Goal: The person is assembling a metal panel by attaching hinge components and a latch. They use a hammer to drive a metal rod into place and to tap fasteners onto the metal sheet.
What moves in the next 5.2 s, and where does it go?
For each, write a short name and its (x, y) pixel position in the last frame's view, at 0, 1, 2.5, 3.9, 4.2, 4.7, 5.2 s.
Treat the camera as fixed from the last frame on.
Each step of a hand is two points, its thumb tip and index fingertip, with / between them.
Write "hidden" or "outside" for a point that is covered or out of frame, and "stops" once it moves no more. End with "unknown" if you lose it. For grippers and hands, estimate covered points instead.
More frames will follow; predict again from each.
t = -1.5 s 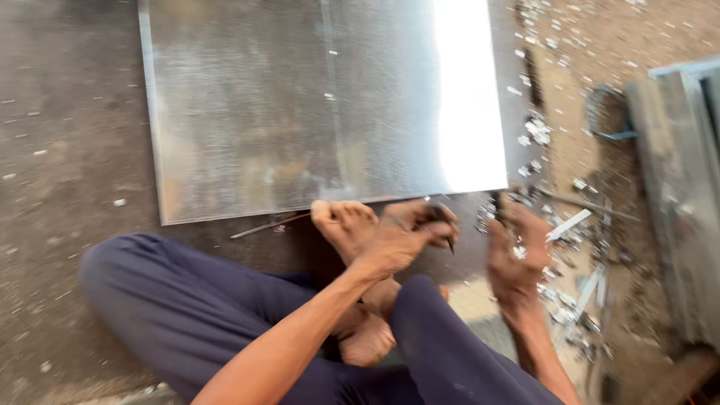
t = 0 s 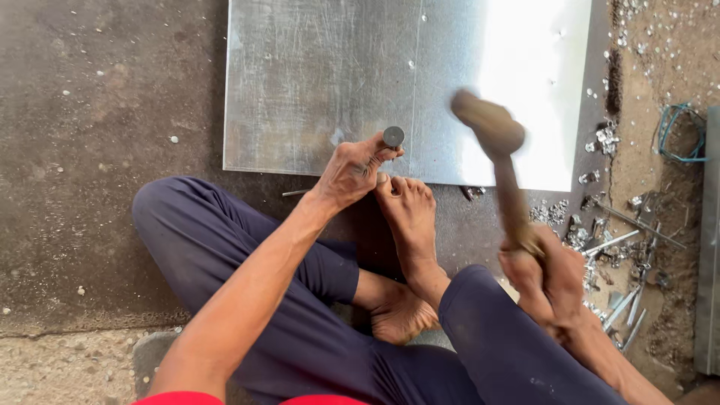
wooden-handled ball-peen hammer: (509, 194) (524, 198) (539, 213) (513, 179) (510, 183) (579, 213) (498, 212)
round-headed steel punch: (391, 141) (416, 148) (428, 153) (456, 131) (453, 131) (451, 145) (450, 158)
left hand: (392, 156)/(397, 143) (414, 158)/(416, 142) (423, 157)/(423, 147) (450, 134)/(453, 122) (450, 141)/(456, 131) (448, 156)/(446, 146) (447, 161)/(453, 144)
right hand: (517, 250)/(508, 253) (546, 253)/(531, 249) (539, 254)/(532, 264) (543, 244)/(537, 263) (536, 243)/(533, 262) (579, 277)/(558, 285) (535, 269)/(527, 279)

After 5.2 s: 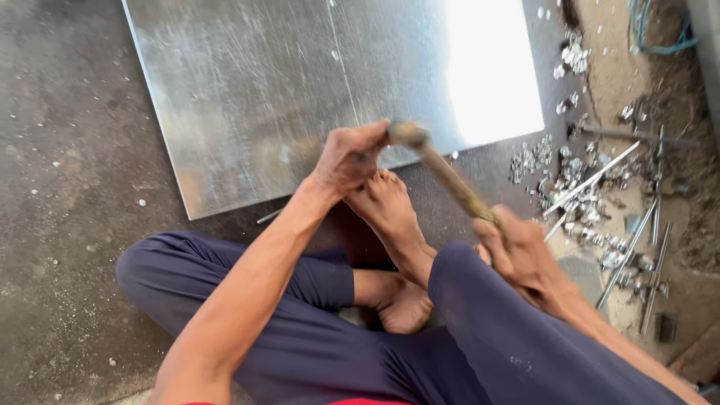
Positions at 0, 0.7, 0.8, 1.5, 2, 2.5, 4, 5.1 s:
galvanized metal panel: (338, 88) (327, 84) (316, 80) (328, 74) (328, 74) (328, 74) (315, 62) (273, 42)
wooden-handled ball-peen hammer: (450, 180) (533, 101) (486, 125) (387, 83) (403, 47) (417, 65) (433, 205) (433, 205)
round-headed steel punch: (390, 136) (120, 162) (133, 162) (305, 58) (303, 62) (327, 49) hidden hidden
left hand: (389, 140)/(389, 121) (145, 163)/(139, 154) (151, 157)/(150, 147) (310, 71)/(309, 66) (311, 70)/(309, 61) (330, 62)/(332, 52) (299, 211)/(301, 185) (291, 215)/(284, 194)
right hand: (498, 229)/(496, 239) (524, 148)/(544, 160) (494, 168)/(499, 171) (419, 141)/(425, 156) (416, 138)/(424, 154) (440, 144)/(453, 168) (463, 166)/(464, 151) (549, 133)/(555, 131)

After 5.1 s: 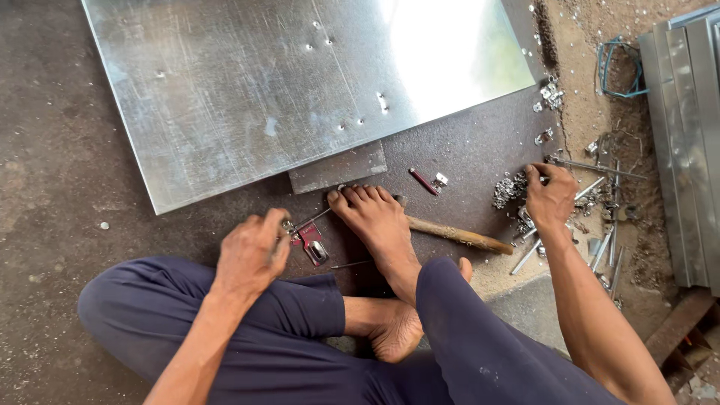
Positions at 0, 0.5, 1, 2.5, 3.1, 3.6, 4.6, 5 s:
galvanized metal panel: (309, 73) (309, 73) (309, 73) (309, 73) (309, 73) (309, 73) (309, 73) (299, 53)
shiny hinged latch hasp: (289, 228) (304, 224) (310, 232) (375, 180) (375, 181) (375, 157) (359, 125) (408, 137)
thin metal rod: (314, 218) (314, 218) (293, 237) (278, 231) stops
left hand: (290, 239)/(285, 218) (298, 232)/(300, 211) (304, 240)/(302, 213) (374, 198)/(374, 187) (370, 201)/(370, 187) (360, 175)/(360, 157) (340, 206)/(335, 195) (262, 226)/(259, 208)
right hand: (532, 166)/(536, 164) (519, 172)/(525, 171) (335, 224)/(321, 212) (473, 175)/(472, 172) (403, 181)/(399, 172) (385, 155)/(387, 143) (377, 133)/(365, 107) (402, 154)/(409, 135)

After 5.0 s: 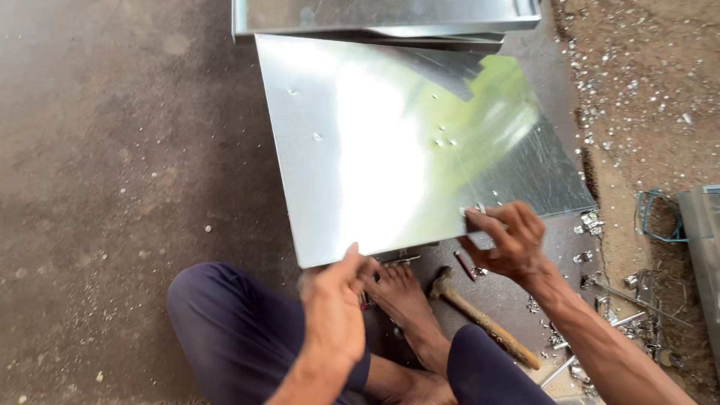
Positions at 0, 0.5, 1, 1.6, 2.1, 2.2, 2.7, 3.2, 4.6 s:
galvanized metal panel: (416, 141) (659, 117) (443, 171) (387, 141) (378, 107) (386, 106) (350, 146) (341, 140) (368, 160)
wooden-handled ball-peen hammer: (481, 320) (481, 320) (481, 320) (481, 320) (481, 320) (481, 320) (481, 320) (447, 277) (585, 308)
left hand: (357, 248)/(356, 237) (604, 280)/(596, 260) (386, 238)/(384, 244) (417, 213)/(421, 225) (398, 159)/(400, 166) (398, 153)/(394, 159) (376, 240)/(375, 243) (373, 236)/(375, 231) (380, 236)/(369, 220)
right hand: (460, 229)/(470, 213) (541, 211)/(556, 208) (492, 224)/(493, 233) (453, 228)/(434, 219) (398, 216)/(413, 183) (394, 197)/(414, 176) (464, 226)/(469, 230) (433, 263)/(432, 246) (466, 282)/(470, 299)

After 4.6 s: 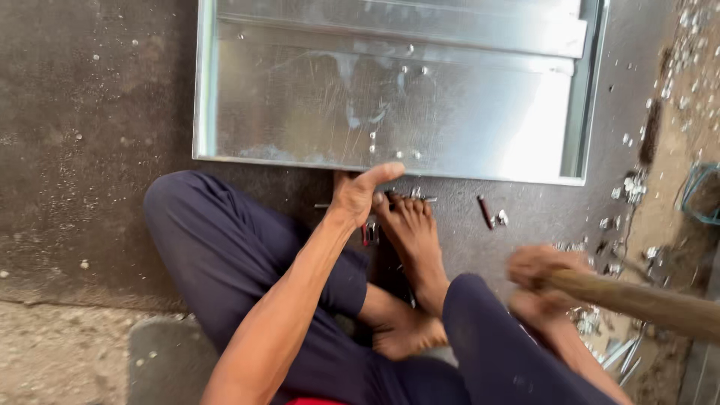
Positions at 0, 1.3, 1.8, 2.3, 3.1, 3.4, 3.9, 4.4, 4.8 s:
galvanized metal panel: (396, 68) (446, 35) (463, 40) (459, 56) (460, 44) stops
wooden-handled ball-peen hammer: (636, 301) (605, 103) (537, 161) (705, 258) (644, 264) outside stops
small shiny latch catch: (501, 218) (501, 218) (501, 218) (501, 218) (501, 218) (506, 217) (515, 214) stops
left hand: (395, 169)/(383, 146) (419, 159)/(404, 132) (410, 161)/(398, 140) (406, 167)/(398, 147) (473, 187)/(466, 189) (530, 215)/(540, 217) (524, 220)/(528, 214) (524, 221)/(524, 203) (522, 215)/(521, 209)
right hand: (482, 234)/(480, 251) (524, 187)/(532, 194) (502, 239)/(501, 257) (389, 221)/(385, 197) (540, 308)/(542, 322) (586, 276)/(587, 273) (581, 268)/(584, 265) (586, 247)/(587, 246) (591, 221)/(589, 224)

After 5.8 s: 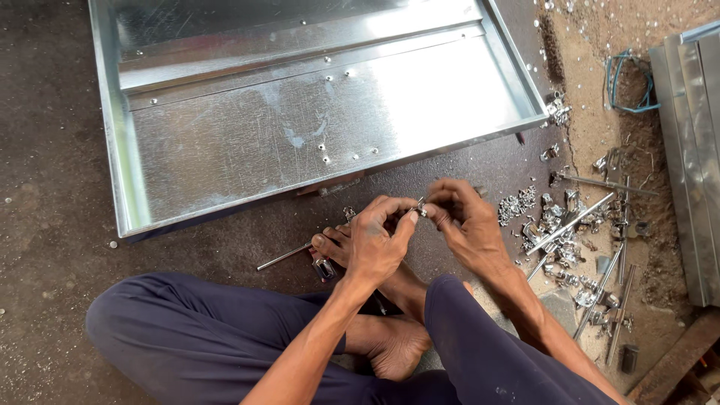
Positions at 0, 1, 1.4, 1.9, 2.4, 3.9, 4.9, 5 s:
galvanized metal panel: (309, 79) outside outside outside outside outside (353, 111) (350, 96)
small shiny latch catch: (420, 208) outside outside outside hidden outside hidden hidden
left hand: (416, 215)/(418, 206) outside outside (278, 27)/(263, 20) (296, 168)/(299, 156) outside (390, 197)/(391, 188) (371, 251)/(367, 246)
right hand: (430, 211)/(428, 197) outside outside outside outside outside (431, 188)/(428, 194) (398, 169)/(401, 186)

